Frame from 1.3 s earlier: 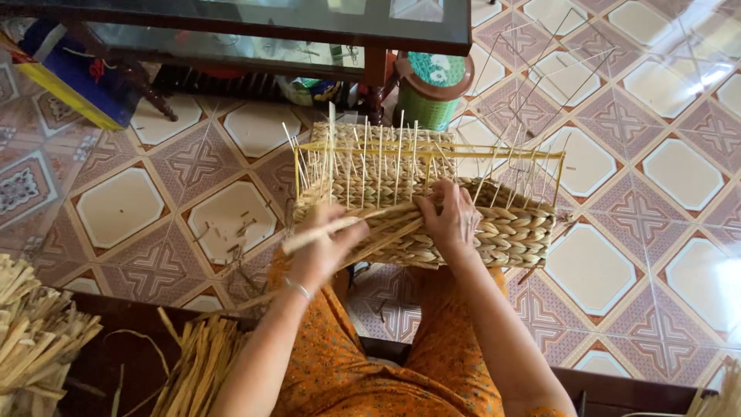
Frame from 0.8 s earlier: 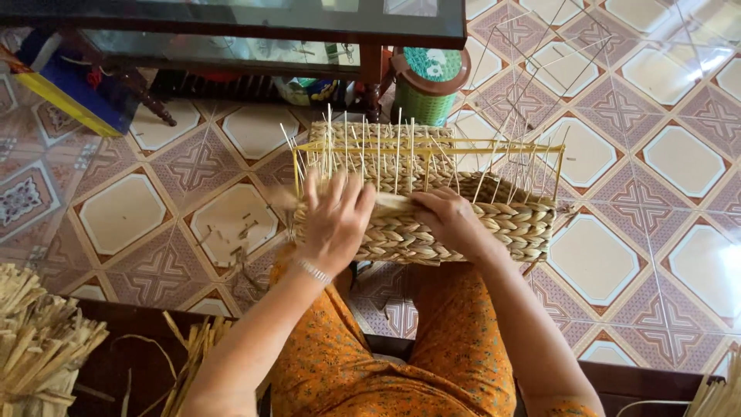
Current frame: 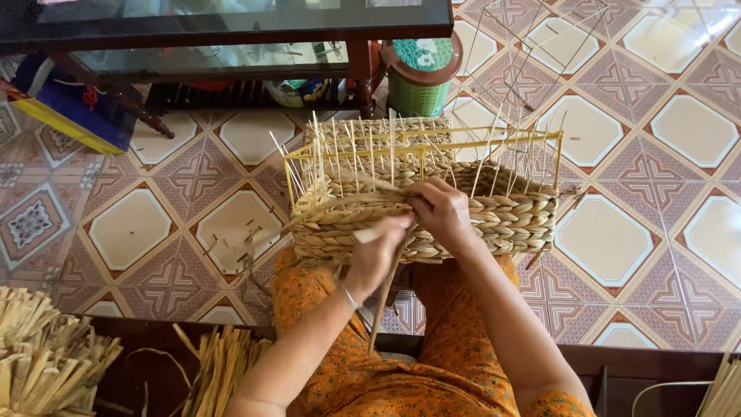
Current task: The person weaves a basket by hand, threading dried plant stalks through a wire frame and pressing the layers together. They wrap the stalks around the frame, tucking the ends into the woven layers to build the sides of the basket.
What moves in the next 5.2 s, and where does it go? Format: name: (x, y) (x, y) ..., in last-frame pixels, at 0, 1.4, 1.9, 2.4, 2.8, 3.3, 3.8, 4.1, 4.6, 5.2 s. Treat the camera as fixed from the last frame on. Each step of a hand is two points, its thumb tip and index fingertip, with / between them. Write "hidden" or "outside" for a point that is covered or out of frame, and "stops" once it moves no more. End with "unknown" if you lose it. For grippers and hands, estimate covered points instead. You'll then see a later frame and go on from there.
dried plant stalk: (388, 278) (377, 171) (358, 272) (343, 281) (340, 209) (295, 160) (303, 240) (314, 234) (309, 241) (344, 248)
left hand: (396, 226)/(407, 229) (389, 188)/(392, 188) (383, 211)/(391, 203) (336, 205)/(334, 207) (336, 228)/(341, 220) (368, 198)/(370, 201) (337, 213)/(364, 211) (309, 161)/(286, 125) (279, 106)/(257, 100) (339, 228)/(344, 218)
right hand: (411, 198)/(411, 191) (407, 197)/(406, 187) (396, 217)/(395, 210) (398, 197)/(400, 181) (388, 211)/(380, 201) (389, 204)/(389, 202) (382, 203)/(380, 198) (380, 207)/(384, 210) (378, 203)/(382, 199) (381, 192)/(385, 181)

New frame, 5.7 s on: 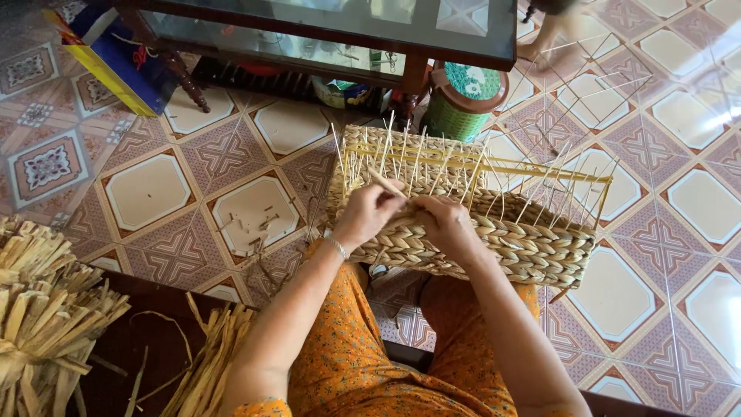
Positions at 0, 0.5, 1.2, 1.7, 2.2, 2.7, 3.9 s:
dried plant stalk: (388, 185) (391, 200) (367, 261) (366, 266) (381, 250) (371, 231) (347, 208)
left hand: (399, 193)/(400, 187) (408, 209)/(408, 215) (368, 214)/(353, 212) (361, 214)/(349, 216) (368, 216)/(355, 213) (352, 243)/(347, 242) (401, 242)/(403, 242)
right hand: (421, 211)/(414, 202) (421, 204)/(420, 200) (412, 207)/(415, 209) (410, 207)/(416, 201) (410, 203)/(419, 197) (409, 226)/(398, 209) (403, 213)/(404, 207)

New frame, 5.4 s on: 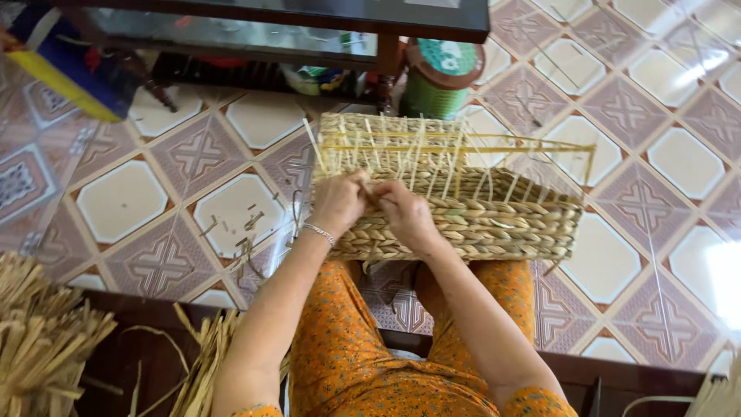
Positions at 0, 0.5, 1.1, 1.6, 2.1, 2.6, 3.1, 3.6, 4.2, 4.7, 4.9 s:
half-woven basket on wire frame: (449, 206) (457, 206) (438, 199) (473, 214) (486, 219) (486, 219) (488, 226) (468, 221) (468, 221) (480, 225) (488, 223)
dried plant stalk: (368, 189) (341, 272) (370, 258) (370, 258) (370, 258) (358, 288) (357, 298) (358, 301) (354, 304) (352, 308) (358, 305)
long dried plant stalk: hidden hidden hidden hidden hidden hidden hidden hidden (212, 300) (259, 246) (310, 214)
left hand: (363, 188)/(364, 192) (349, 199)/(334, 186) (325, 187)/(323, 189) (364, 200)/(362, 209) (373, 212)/(363, 204) (364, 224)/(356, 223) (243, 271)/(237, 269) (235, 318)/(226, 320) (219, 307)/(216, 303) (337, 245)/(335, 242) (387, 223)/(382, 217)
right hand: (383, 198)/(379, 193) (380, 197)/(368, 200) (575, 231)/(579, 225) (592, 251)/(605, 241) (495, 234)/(497, 223) (391, 209)/(399, 218) (407, 202)/(405, 204) (408, 195)/(409, 191) (406, 202)/(406, 195) (399, 221)/(399, 221) (404, 228)/(408, 227)

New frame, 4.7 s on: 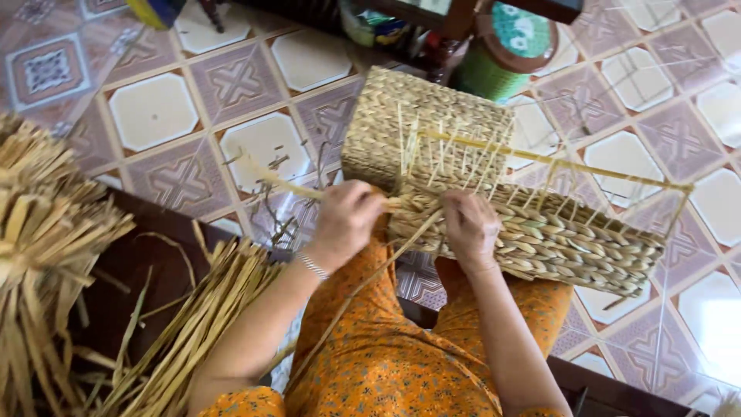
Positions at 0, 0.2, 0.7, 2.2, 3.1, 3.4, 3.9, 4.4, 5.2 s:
dried plant stalk: (376, 276) (379, 274) (381, 274) (416, 171) (388, 238) (394, 239) (390, 237) (399, 191) (387, 204)
long dried plant stalk: (303, 191) (354, 172) (335, 173) (332, 124) (319, 212) (311, 189) (313, 200) (297, 140) (332, 102)
left hand: (382, 209)/(381, 205) (431, 199)/(427, 192) (424, 199)/(427, 196) (417, 194)/(414, 196) (404, 209)/(404, 207) (396, 208)/(406, 203) (397, 208)/(392, 181) (400, 174)/(398, 166) (404, 177)/(406, 158)
right hand: (446, 200)/(448, 200) (446, 208)/(451, 209) (447, 199)/(449, 197) (440, 195)/(434, 194) (428, 191)/(430, 196) (430, 192)/(430, 196) (432, 187)/(434, 175) (414, 199)/(415, 194) (401, 197)/(405, 199)

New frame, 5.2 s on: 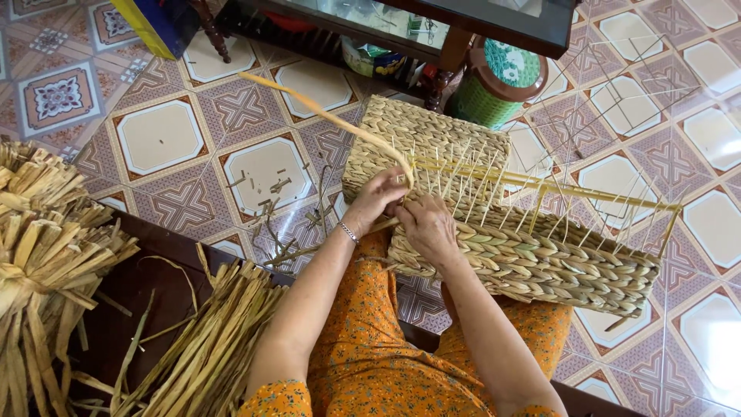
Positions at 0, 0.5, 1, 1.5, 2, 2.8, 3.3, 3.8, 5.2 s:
half-woven basket on wire frame: (528, 243) (529, 238) (531, 244) (536, 245) (530, 242) (526, 241) (525, 240) (521, 244) (485, 232)
dried plant stalk: (388, 218) (372, 225) (353, 234) (384, 218) (314, 193) (390, 142) (399, 177) (393, 173) (415, 241)
long dried plant stalk: (336, 119) (376, 205) (347, 191) (514, 181) (502, 177) (493, 178) (480, 178) (469, 175) (457, 195)
left hand: (405, 191)/(406, 173) (341, 189)/(347, 185) (281, 172)/(314, 179) (402, 247)/(386, 221) (395, 206)/(395, 205) (414, 216)/(411, 202) (404, 210)/(402, 199) (401, 209)/(403, 210) (386, 200)/(379, 203)
right hand: (402, 211)/(406, 213) (414, 210)/(413, 196) (409, 216)/(410, 202) (428, 198)/(428, 204) (425, 198)/(431, 212) (424, 208)/(423, 209) (423, 200)/(422, 195) (407, 201)/(408, 202) (449, 298)/(444, 286)

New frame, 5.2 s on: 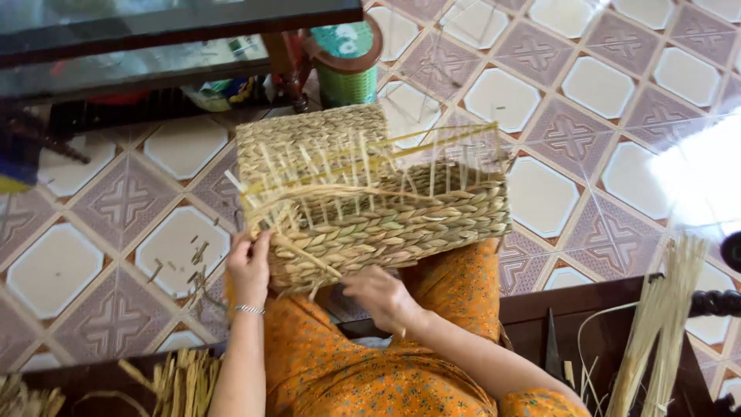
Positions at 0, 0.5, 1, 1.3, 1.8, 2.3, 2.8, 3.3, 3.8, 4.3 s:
half-woven basket on wire frame: (380, 211) (399, 215) (401, 214) (395, 212) (404, 211) (403, 208) (399, 207) (402, 207) (392, 213) (391, 209)
dried plant stalk: (310, 258) (353, 288) (345, 291) (340, 285) (347, 296) (362, 306) (325, 230) (316, 225) hidden hidden
long dried plant stalk: (342, 190) (303, 210) (266, 222) (292, 222) (304, 239) (361, 238) (358, 266) (336, 257) (337, 273) (337, 273)
left hand: (267, 234)/(265, 239) (290, 234)/(281, 232) (300, 244)/(288, 243) (281, 235)/(277, 227) (284, 221)/(279, 223) (292, 220)/(297, 225) (315, 240)/(307, 240) (300, 230)/(292, 232) (209, 280)/(210, 277) (166, 404)/(161, 404)
right hand: (362, 295)/(350, 288) (330, 228)/(312, 206) (287, 198)/(288, 194) (334, 208)/(345, 206) (317, 233)/(326, 228) (317, 268)/(328, 256) (333, 205)/(345, 210) (322, 223)/(342, 218) (455, 198)/(469, 194) (487, 205)/(502, 202)

